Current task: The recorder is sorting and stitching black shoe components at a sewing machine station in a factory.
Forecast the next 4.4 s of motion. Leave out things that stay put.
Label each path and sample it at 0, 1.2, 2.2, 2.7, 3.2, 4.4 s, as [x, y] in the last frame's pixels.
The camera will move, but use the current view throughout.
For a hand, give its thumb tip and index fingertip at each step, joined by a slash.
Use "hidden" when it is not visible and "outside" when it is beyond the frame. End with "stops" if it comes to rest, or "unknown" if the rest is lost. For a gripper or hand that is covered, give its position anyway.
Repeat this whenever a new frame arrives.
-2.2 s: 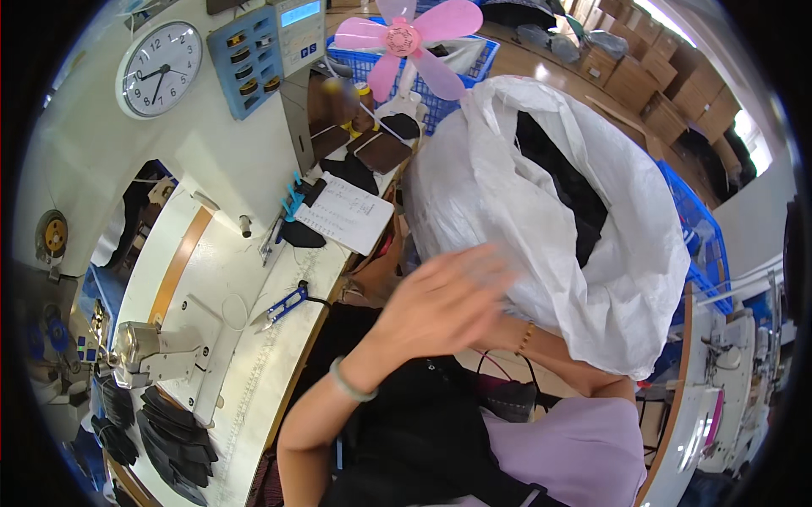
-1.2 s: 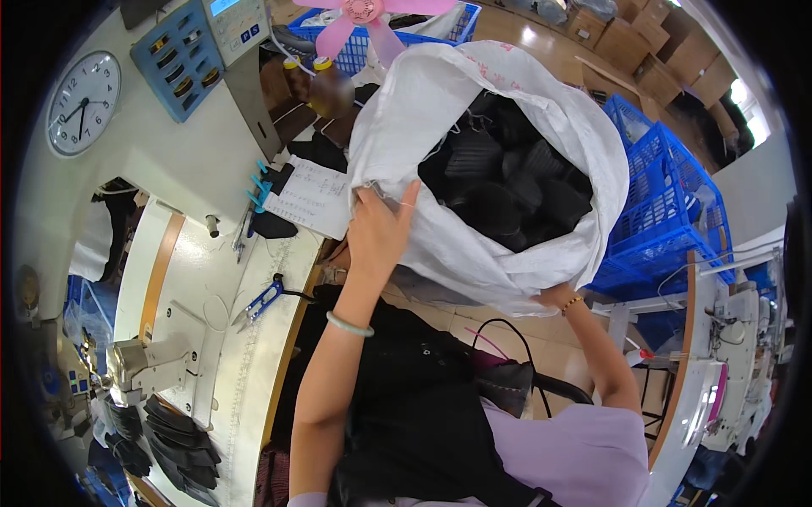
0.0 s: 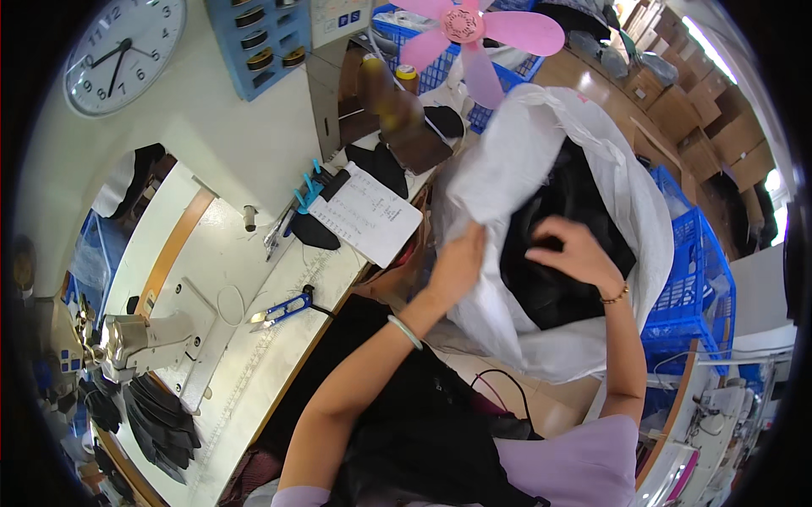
large white woven sack of black shoe parts: [554, 234] [545, 221] [545, 233] [551, 231] stops
black ribbed shoe panel: hidden hidden hidden [542, 164] [322, 366] [212, 371]
left hand: [484, 232]/[480, 229] [443, 228]/[435, 226] [432, 255]/[421, 237] [435, 322]/[436, 314] [318, 433]/[323, 416] [251, 412]/[221, 391]
right hand: [543, 247]/[544, 223] [513, 92]/[510, 93] [474, 125]/[474, 124] [528, 174]/[547, 167] [341, 371]/[319, 345] [105, 276]/[123, 298]

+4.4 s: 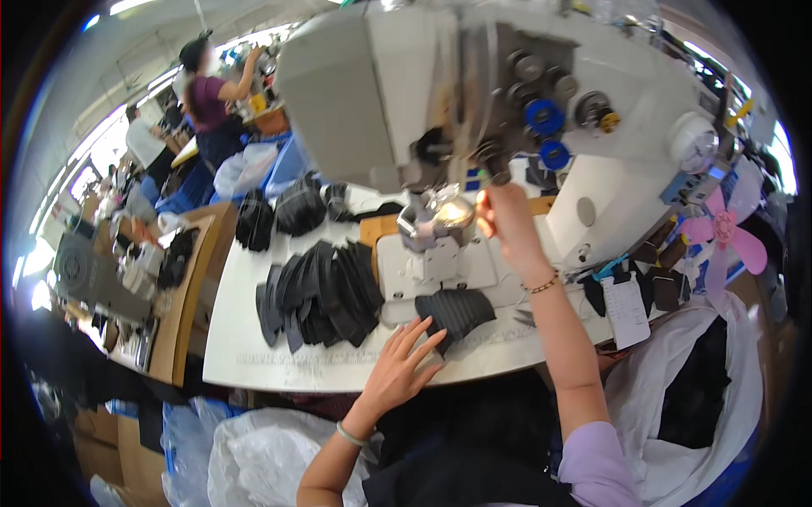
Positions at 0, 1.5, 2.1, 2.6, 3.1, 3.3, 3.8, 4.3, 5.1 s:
left hand: [439, 368]/[443, 332] [432, 367]/[425, 325] [432, 365]/[416, 322] [426, 362]/[413, 320] [421, 362]/[410, 322] [415, 361]/[402, 317] [403, 353]/[391, 321] [385, 349]/[386, 329] [364, 307]/[362, 279]
right hand: [487, 175]/[483, 202] [665, 242]/[673, 237] [678, 215]/[699, 184] [683, 220]/[697, 181] [693, 219]/[716, 191] [691, 214]/[713, 186] [685, 244]/[705, 229] [483, 356]/[448, 332] [460, 342]/[438, 321]

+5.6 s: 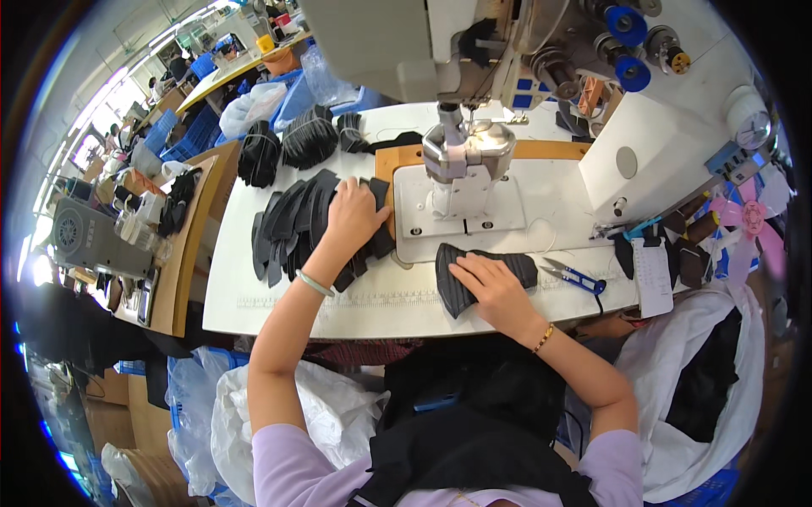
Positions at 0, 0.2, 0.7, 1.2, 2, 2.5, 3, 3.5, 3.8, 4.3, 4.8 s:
black ribbed shoe panel: [482, 276] [485, 279] [512, 217] [513, 185] [504, 209] [506, 207] [511, 210] [514, 208] stops
curved black strip with lettering: [378, 213] [377, 211] [378, 203] [433, 196] [473, 221] [478, 222] [483, 214] [490, 212] stops
left hand: [387, 208]/[363, 198] [386, 205]/[366, 197] [376, 180]/[363, 156] [411, 194]/[429, 148] [448, 201]/[470, 183] [446, 207]/[469, 175] [447, 196]/[467, 159] stops
right hand: [475, 287]/[457, 266] [476, 289]/[457, 269] [518, 230]/[511, 201] [538, 185]/[513, 156] [502, 218]/[492, 199] [510, 208]/[493, 182] [502, 209]/[494, 170] [501, 215]/[495, 178] [499, 205]/[495, 170] stops

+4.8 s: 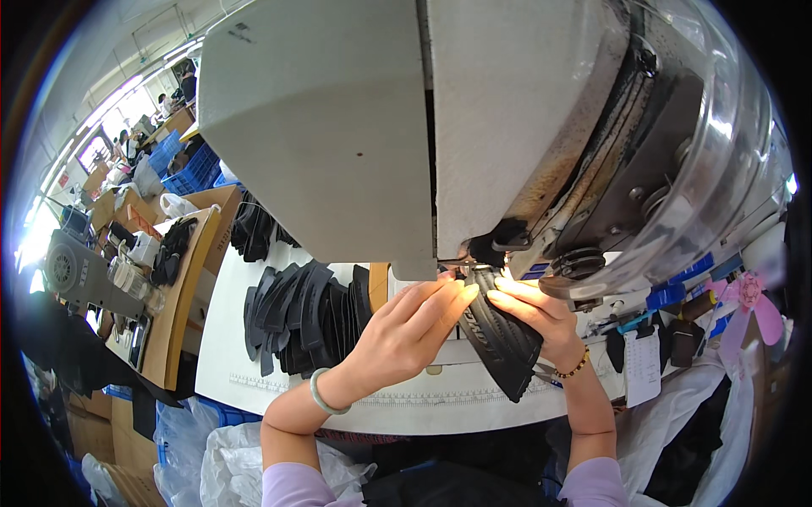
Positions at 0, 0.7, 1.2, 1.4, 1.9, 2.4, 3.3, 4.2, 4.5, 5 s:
black ribbed shoe panel: [513, 330] [514, 329] [516, 328] [518, 327] [516, 323] [502, 311] [502, 321] stops
curved black strip with lettering: [486, 340] [489, 340] [489, 338] [491, 337] [490, 331] [476, 321] [475, 336] stops
left hand: [442, 323]/[464, 288] [436, 330]/[459, 291] [439, 327]/[461, 290] [441, 324]/[462, 288] [443, 313]/[461, 282] [449, 307]/[455, 289] [455, 329]/[473, 315] [459, 319]/[473, 311] [452, 325]/[472, 308] [459, 330]/[472, 311]

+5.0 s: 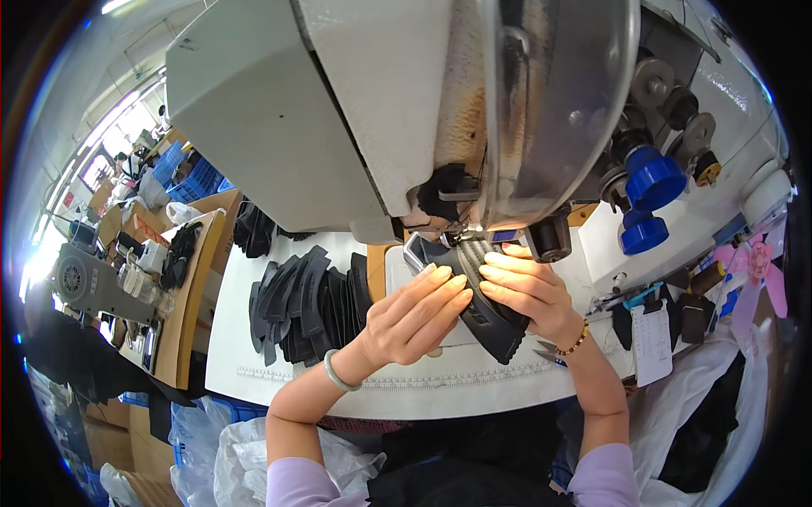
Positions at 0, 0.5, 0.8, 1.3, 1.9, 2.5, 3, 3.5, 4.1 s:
black ribbed shoe panel: [496, 297] [499, 294] [499, 292] [500, 298] [499, 296] [493, 291] [485, 280] [487, 290] [493, 292]
curved black strip with lettering: [473, 314] [478, 313] [478, 311] [482, 319] [478, 313] [471, 302] [433, 270] [472, 309] [478, 314]
left hand: [451, 307]/[462, 286] [455, 299]/[464, 286] [456, 304]/[465, 286] [454, 309]/[466, 290] [448, 300]/[462, 279] [442, 286]/[456, 266] [430, 287]/[434, 254] [442, 304]/[462, 284] [443, 315]/[459, 286]

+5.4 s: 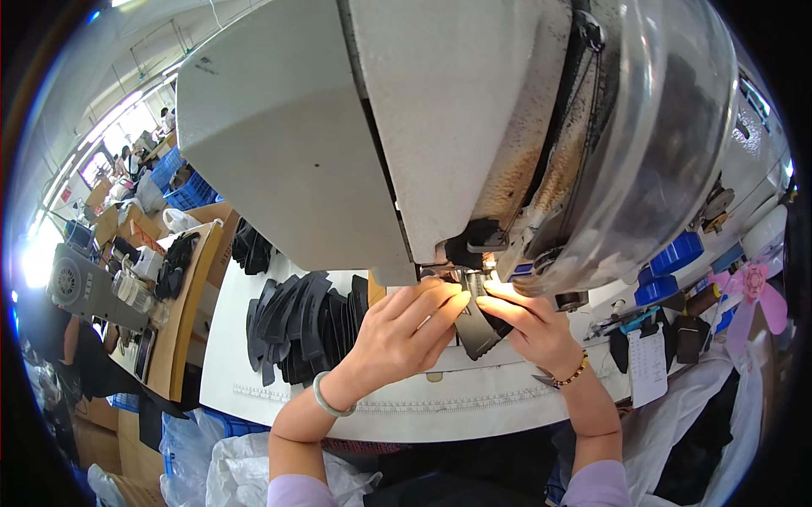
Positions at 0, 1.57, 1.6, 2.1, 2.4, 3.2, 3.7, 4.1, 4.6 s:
curved black strip with lettering: [468, 327] [469, 334] [469, 332] [467, 324] [466, 325] [463, 317] [442, 303] [451, 303] [455, 304]
left hand: [443, 325]/[462, 294] [442, 337]/[470, 311] [443, 337]/[471, 312] [449, 326]/[468, 302] [446, 328]/[468, 301] [444, 324]/[467, 294] [447, 307]/[446, 287] [448, 329]/[461, 315] [462, 324]/[474, 318]
right hand: [504, 317]/[482, 303] [504, 318]/[489, 312] [506, 318]/[488, 311] [495, 312]/[483, 301] [501, 313]/[486, 301] [501, 306]/[489, 297] [496, 315]/[499, 312] [500, 309]/[486, 299] [498, 309]/[491, 301]

